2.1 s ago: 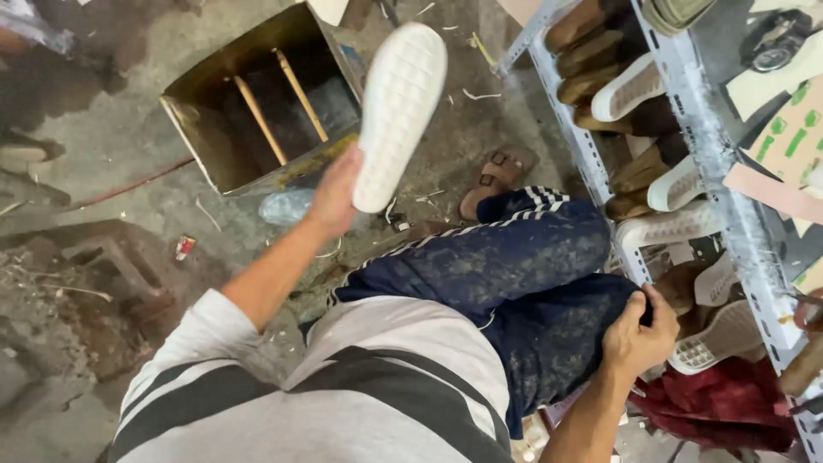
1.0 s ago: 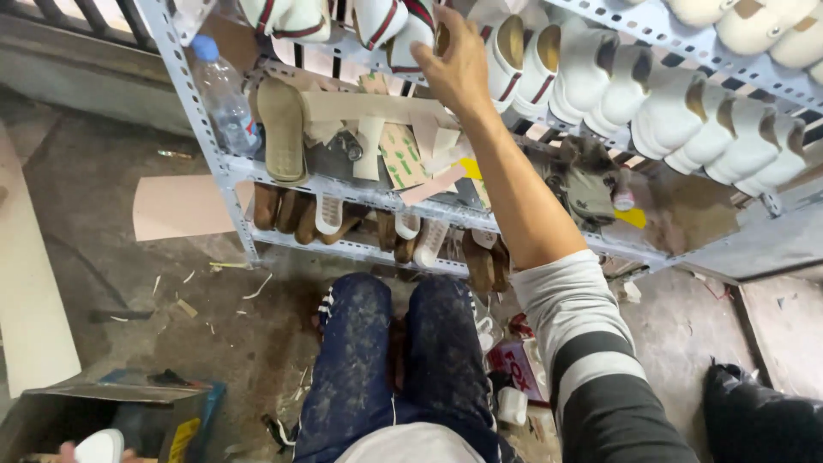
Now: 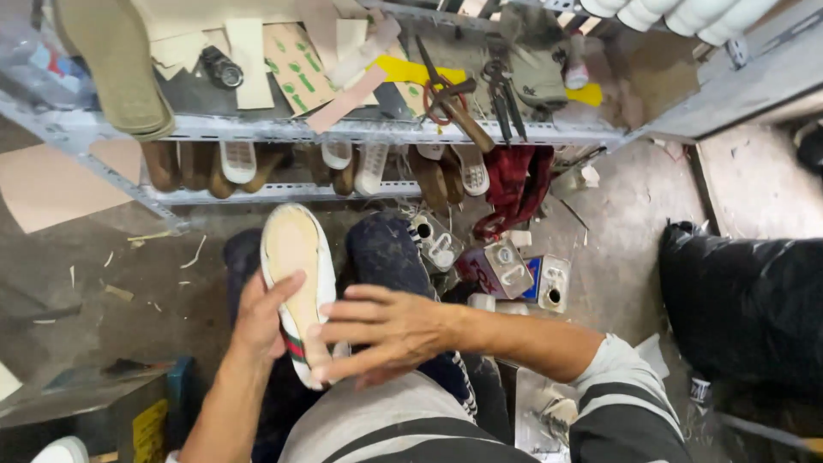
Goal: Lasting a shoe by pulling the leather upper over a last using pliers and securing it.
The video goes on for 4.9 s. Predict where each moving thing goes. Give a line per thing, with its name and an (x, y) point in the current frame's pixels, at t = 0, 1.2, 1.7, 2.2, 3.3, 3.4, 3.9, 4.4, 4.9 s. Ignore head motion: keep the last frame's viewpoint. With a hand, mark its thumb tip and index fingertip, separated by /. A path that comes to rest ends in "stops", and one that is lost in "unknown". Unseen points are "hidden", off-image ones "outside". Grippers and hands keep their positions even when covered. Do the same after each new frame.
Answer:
white striped shoe upper on a last: (300, 291) (325, 287) (325, 282) (355, 300) (320, 254) (323, 249) (345, 243) (365, 255) (356, 240)
red-handled scissors: (437, 86) hidden (474, 185) (460, 275) (438, 355) stops
black-handled metal pincers: (502, 90) (502, 90) hidden hidden (497, 101) (498, 96) (462, 242) (458, 268) (439, 264)
left hand: (299, 274)/(296, 255) (346, 307)/(340, 241) (355, 300)/(350, 251) (379, 318)/(386, 276) (317, 255)/(279, 224) (324, 251)/(286, 221) (354, 251)/(323, 216) (385, 273)/(363, 230) (379, 252)/(353, 212)

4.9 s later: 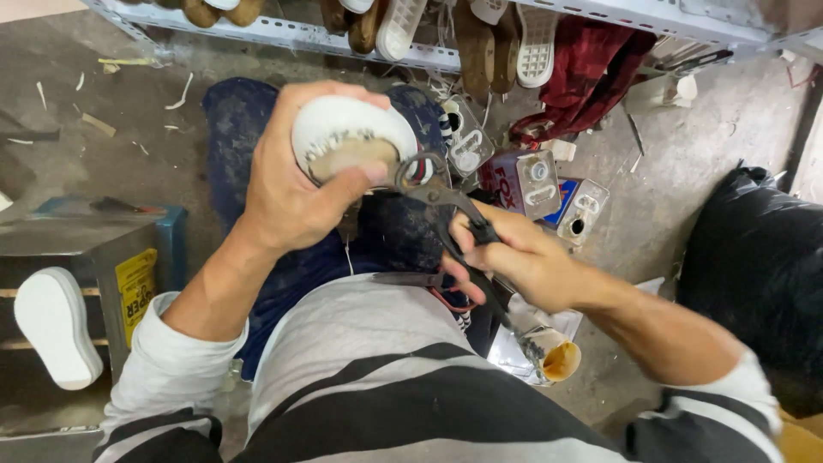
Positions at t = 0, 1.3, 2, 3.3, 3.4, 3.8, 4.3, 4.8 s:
white striped shoe upper on a last: (354, 144) (421, 189) (449, 217) (438, 186) (446, 191) (415, 172) (352, 273) (324, 260)
black-handled metal pincers: (465, 231) (556, 299) (606, 325) (591, 313) (601, 317) (562, 311) (511, 230) outside
left hand: (383, 169)/(355, 99) (444, 239)/(443, 166) (473, 275)/(473, 211) (459, 227)/(453, 150) (467, 237)/(463, 158) (429, 192)/(417, 129) (357, 205)/(381, 192) (326, 210)/(354, 183)
right hand: (467, 259)/(468, 256) (539, 322)/(499, 320) (568, 338)/(526, 352) (527, 319)/(495, 313) (538, 324)/(503, 316) (538, 329)/(503, 330) (510, 230)/(499, 231) (556, 32)/(562, 18)

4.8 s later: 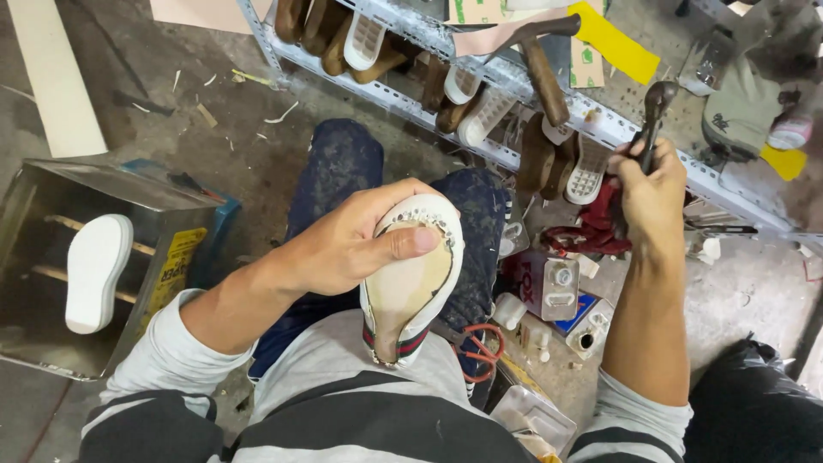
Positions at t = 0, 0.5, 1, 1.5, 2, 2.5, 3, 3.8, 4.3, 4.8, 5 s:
white striped shoe upper on a last: (409, 277) (465, 233) (490, 261) (498, 277) (483, 236) (501, 267) (510, 278) (504, 254) (516, 265) (530, 282) (534, 287)
black-handled metal pincers: (646, 144) (540, 347) (557, 373) (571, 393) (476, 321) (564, 371) (576, 387) (477, 344) (562, 364) (586, 390) (589, 394)
left hand: (435, 237)/(449, 225) (459, 272)/(473, 218) (494, 315)/(506, 257) (502, 330)/(516, 278) (482, 276)/(490, 219) (507, 319)/(517, 255) (518, 334)/(530, 275) (508, 303)/(519, 241) (527, 308)/(534, 248) (539, 327)/(551, 266) (541, 334)/(554, 272)
right hand: (623, 165)/(631, 156) (535, 379)/(518, 378) (557, 401)/(527, 405) (566, 412)/(541, 429) (492, 361)/(480, 357) (561, 395)/(541, 398) (577, 412)/(551, 414) (506, 373)/(499, 360) (561, 385)/(533, 376) (584, 411)/(551, 408) (587, 417)/(550, 408)

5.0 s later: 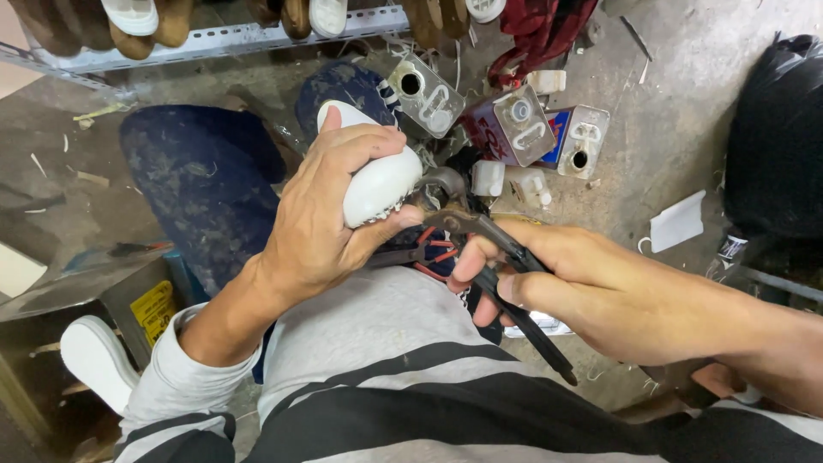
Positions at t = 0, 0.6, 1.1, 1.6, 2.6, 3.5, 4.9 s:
white striped shoe upper on a last: (378, 174) (334, 158) (358, 166) (362, 165) (402, 173) (377, 141) (397, 169)
black-handled metal pincers: (496, 252) (416, 220) (469, 248) (451, 220) (519, 250) (484, 199) (507, 250)
left hand: (417, 219)/(391, 142) (363, 190)/(340, 110) (394, 207)/(370, 128) (397, 207)/(377, 126) (442, 214)/(424, 142) (418, 173)/(395, 99) (436, 213)/(419, 139)
right hand: (500, 279)/(465, 289) (437, 250)/(430, 252) (468, 269)/(453, 280) (472, 255)/(466, 263) (522, 269)/(489, 280) (486, 224)/(481, 236) (507, 278)/(477, 294)

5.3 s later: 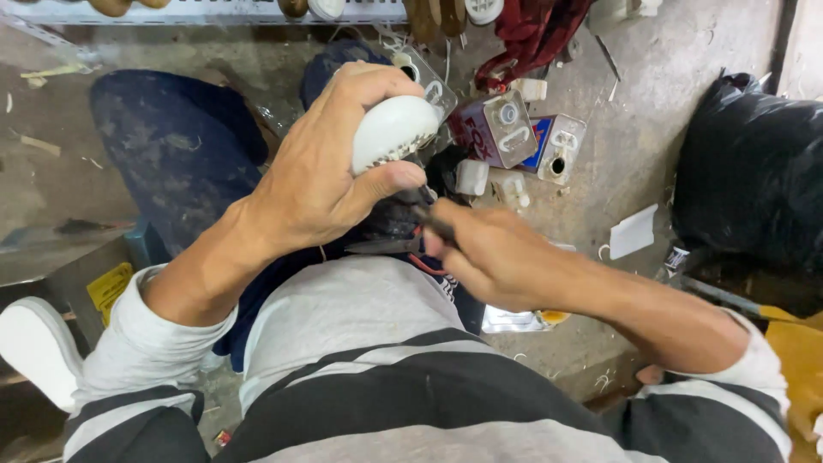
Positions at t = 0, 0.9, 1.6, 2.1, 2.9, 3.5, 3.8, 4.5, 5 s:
white striped shoe upper on a last: (392, 130) (421, 149) (386, 86) (392, 122) (390, 121) (420, 143) (428, 147) stops
black-handled metal pincers: (435, 219) (525, 235) (441, 177) (499, 216) (468, 222) (529, 231) (540, 235) stops
left hand: (415, 182)/(414, 95) (454, 196)/(445, 119) (413, 130)/(407, 50) (418, 157)/(406, 74) (418, 159)/(409, 78) (447, 187)/(439, 108) (455, 198)/(448, 116) (458, 197)/(455, 114) (458, 190)/(454, 115)
right hand: (447, 247)/(446, 257) (521, 254)/(495, 269) (468, 213)/(461, 205) (493, 246)/(471, 243) (498, 243)/(496, 236) (523, 259)/(505, 262) (537, 260)/(510, 266) (546, 256)/(507, 265) (533, 251)/(513, 263)

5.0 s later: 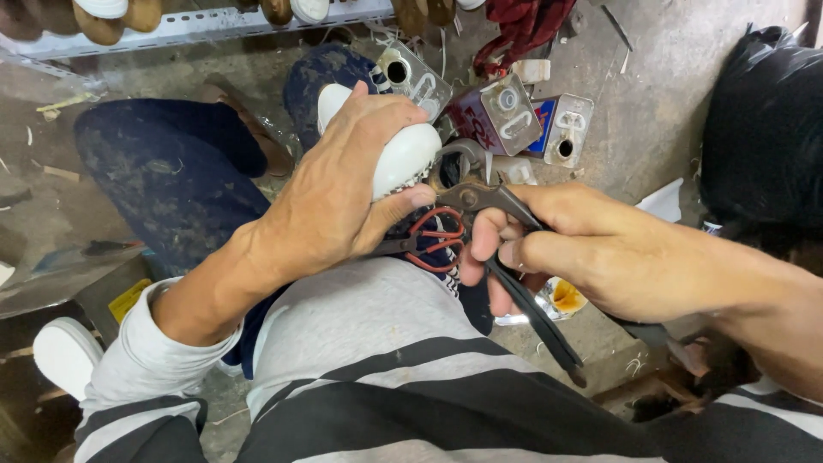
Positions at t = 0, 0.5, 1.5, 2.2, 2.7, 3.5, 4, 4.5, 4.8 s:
white striped shoe upper on a last: (397, 150) (304, 118) (422, 147) (406, 117) (396, 120) (421, 151) (346, 98) (400, 132) (412, 133)
black-handled metal pincers: (509, 231) (420, 199) (533, 227) (497, 189) (503, 202) (538, 227) (458, 194) (506, 219) (522, 221)
left hand: (426, 190)/(416, 112) (329, 154)/(314, 66) (463, 190)/(447, 112) (446, 153)/(428, 78) (438, 158)/(418, 77) (473, 195)/(453, 120) (388, 137)/(367, 51) (440, 168)/(423, 92) (452, 178)/(436, 96)
right hand: (508, 248)/(488, 262) (441, 226)/(430, 224) (537, 240)/(506, 259) (499, 200)/(501, 218) (499, 220)/(484, 224) (537, 239)/(515, 260) (484, 212)/(472, 205) (501, 240)/(490, 247) (520, 247)/(502, 259)

